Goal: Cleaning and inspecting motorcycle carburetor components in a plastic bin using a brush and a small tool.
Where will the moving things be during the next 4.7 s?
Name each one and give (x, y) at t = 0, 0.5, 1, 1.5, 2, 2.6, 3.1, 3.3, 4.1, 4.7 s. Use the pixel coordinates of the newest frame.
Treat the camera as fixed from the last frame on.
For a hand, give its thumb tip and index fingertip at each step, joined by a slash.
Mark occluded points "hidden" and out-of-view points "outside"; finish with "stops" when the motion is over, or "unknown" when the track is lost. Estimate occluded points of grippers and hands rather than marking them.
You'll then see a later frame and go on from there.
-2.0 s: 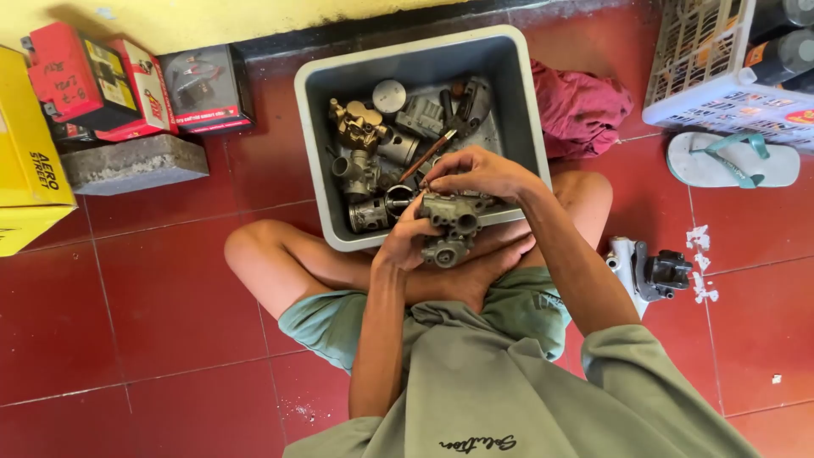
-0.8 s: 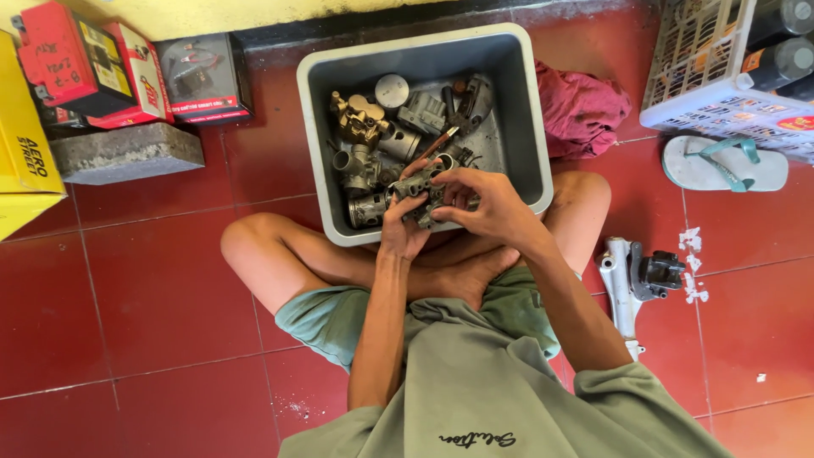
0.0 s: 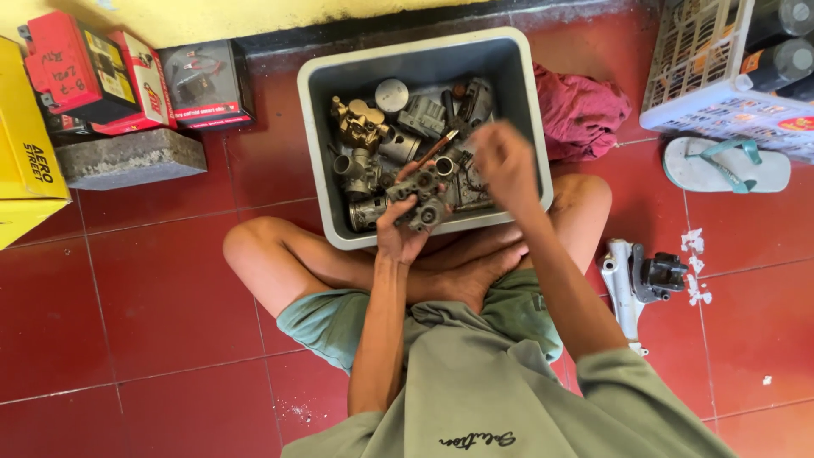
grey metal carburetor body: (420, 200) (416, 186) (399, 176) (382, 169) (383, 170) (384, 171) (383, 169) (378, 172) stops
long screwdriver with dark handle: (450, 117) (453, 123) (472, 127) (505, 134) (504, 133) (497, 135) (516, 126) (518, 128) (483, 149) (489, 147)
left hand: (415, 197)/(416, 163) (410, 191)/(415, 159) (415, 174)/(403, 149) (407, 172)/(373, 153) (406, 174)/(374, 155) (410, 174)/(371, 155) (404, 173)/(379, 155) (399, 179)/(367, 159) (392, 176)/(351, 154) (402, 174)/(352, 157)
right hand: (477, 138)/(475, 153) (462, 167)/(463, 155) (483, 173)/(476, 168) (454, 153)/(467, 146) (448, 153)/(460, 149) (436, 155)/(452, 156) (516, 123)/(494, 89) (502, 128)/(506, 97) (465, 147)/(494, 136) (509, 136)/(572, 113)

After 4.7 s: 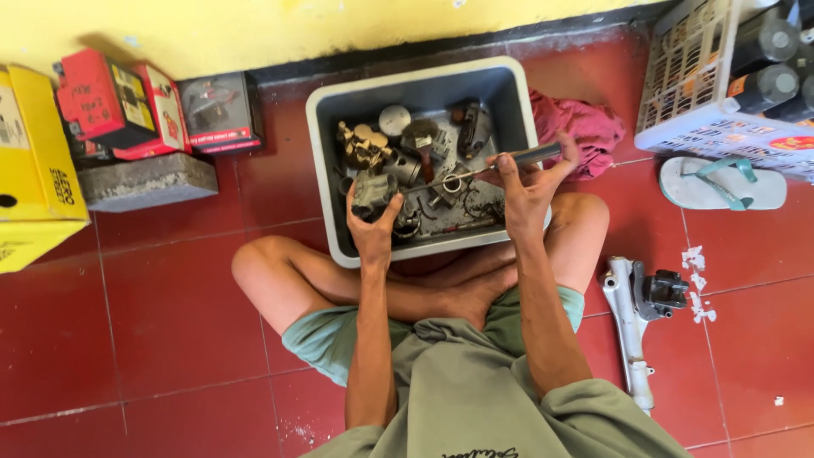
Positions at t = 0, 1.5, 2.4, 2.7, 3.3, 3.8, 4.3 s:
long screwdriver with dark handle: (486, 168) (465, 183) (466, 179) (467, 183) (461, 188) (462, 197) (469, 196)
left hand: (403, 194)/(355, 178) (389, 191)/(347, 174) (389, 190)/(347, 175) (387, 189)/(348, 175) (389, 198)/(351, 175) (388, 197)/(349, 173) (399, 202)/(362, 176)
right hand: (505, 157)/(564, 135) (515, 178)/(520, 168) (505, 161)/(501, 167) (503, 164)/(505, 177) (472, 186)/(476, 182) (468, 200)/(471, 199) (486, 189)/(474, 192)

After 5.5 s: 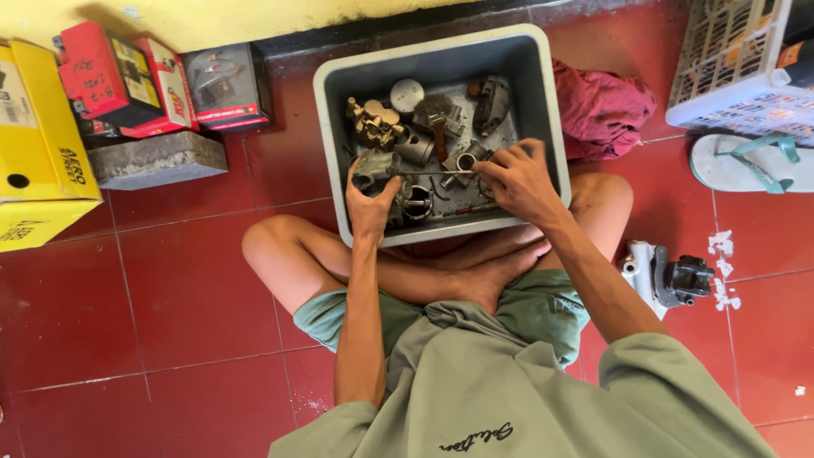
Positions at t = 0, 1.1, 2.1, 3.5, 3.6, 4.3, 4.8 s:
right hand: (481, 173)/(477, 172) (482, 187)/(482, 187) (482, 183)/(483, 183) (496, 164)/(486, 167) (495, 164)/(485, 167) (494, 164)/(486, 165) (484, 188)/(490, 190)

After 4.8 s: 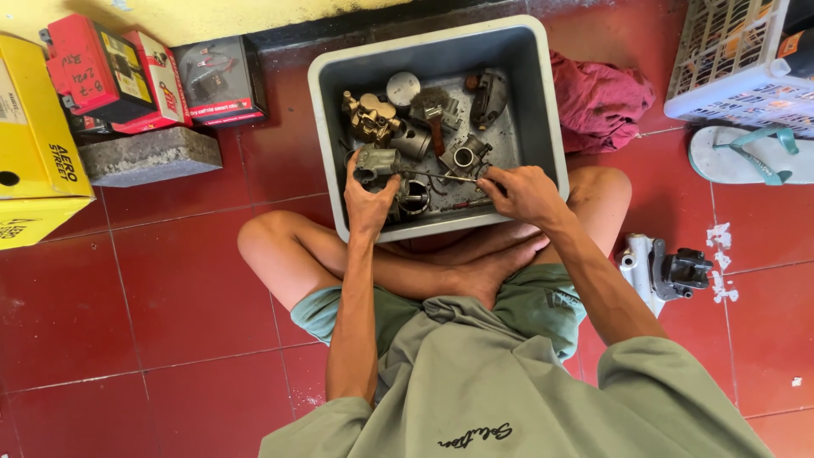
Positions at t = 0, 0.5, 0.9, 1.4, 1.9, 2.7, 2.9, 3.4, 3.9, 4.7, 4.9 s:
long screwdriver with dark handle: (474, 181) (477, 167) (478, 164) (477, 169) (477, 172) (481, 168) (480, 169) (477, 169) (478, 200) (479, 180) (482, 188)
right hand: (482, 182)/(488, 184) (487, 165)/(489, 164) (486, 161)/(492, 162) (483, 164)/(486, 169) (480, 171)/(486, 174) (493, 175)/(487, 166) (492, 175)/(484, 170) (486, 170)/(482, 170) (480, 202)/(482, 222) (490, 186)/(479, 180) (487, 193)/(485, 195)

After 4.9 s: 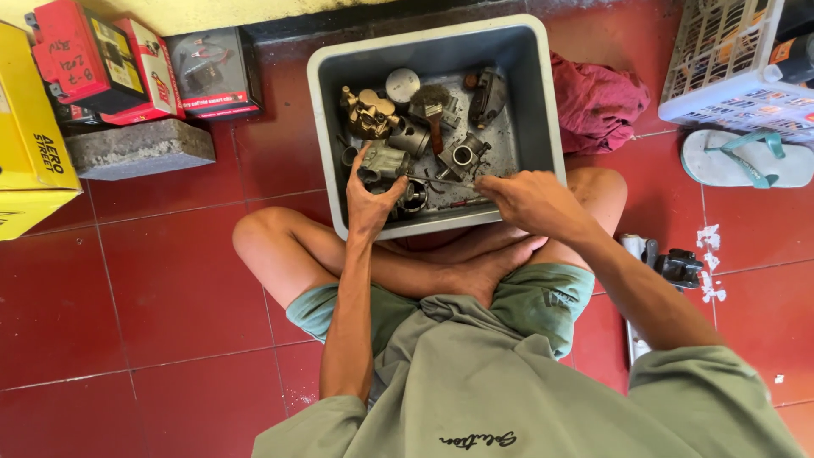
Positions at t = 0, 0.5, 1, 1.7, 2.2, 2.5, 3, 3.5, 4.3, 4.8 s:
long screwdriver with dark handle: (480, 187) (468, 200) (474, 175) (471, 204) (472, 183) (473, 177) (470, 178) (475, 200) (472, 179) (469, 178)
right hand: (485, 192)/(482, 193) (477, 206)/(461, 208) (485, 180)/(475, 177) (471, 206)/(457, 215) (480, 195)/(472, 185) (485, 183)/(474, 178) (483, 183)/(469, 180) (479, 204)/(461, 204) (482, 186)/(464, 177) (481, 183)/(463, 179)

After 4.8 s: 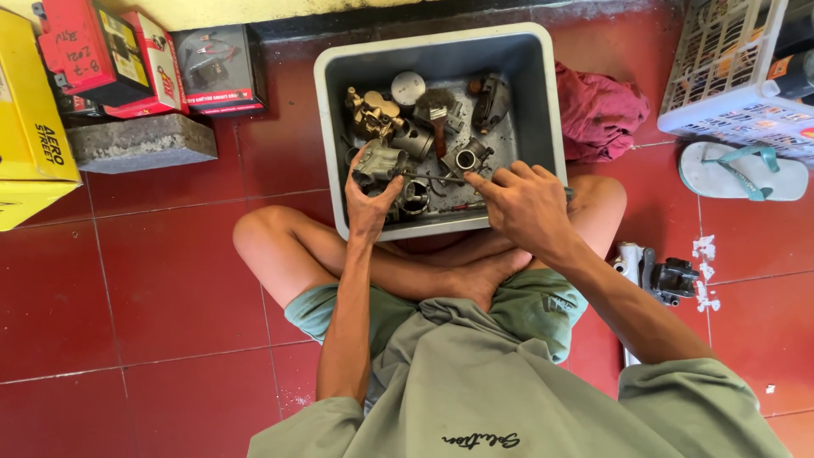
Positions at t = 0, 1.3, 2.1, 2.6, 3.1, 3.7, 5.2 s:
grey metal carburetor body: (380, 167) (400, 173) (395, 172) (382, 169) (392, 166) (403, 163) (409, 180)
long screwdriver with dark handle: (474, 182) (483, 207) (477, 215) (513, 127) hidden hidden hidden
brush with reddish-brown handle: (438, 118) (438, 118) (438, 118) (438, 118) (438, 118) (487, 111) (468, 150)
left hand: (400, 178)/(368, 143) (420, 192)/(398, 146) (417, 186)/(390, 136) (396, 174)/(381, 156) (405, 160)/(399, 146) (411, 170)/(399, 146) (404, 194)/(424, 159)
right hand: (486, 187)/(468, 183) (476, 211)/(468, 207) (476, 218)/(459, 217) (516, 149)/(517, 106) (475, 130)/(484, 136) (472, 119)/(490, 104) (484, 163)/(480, 167)

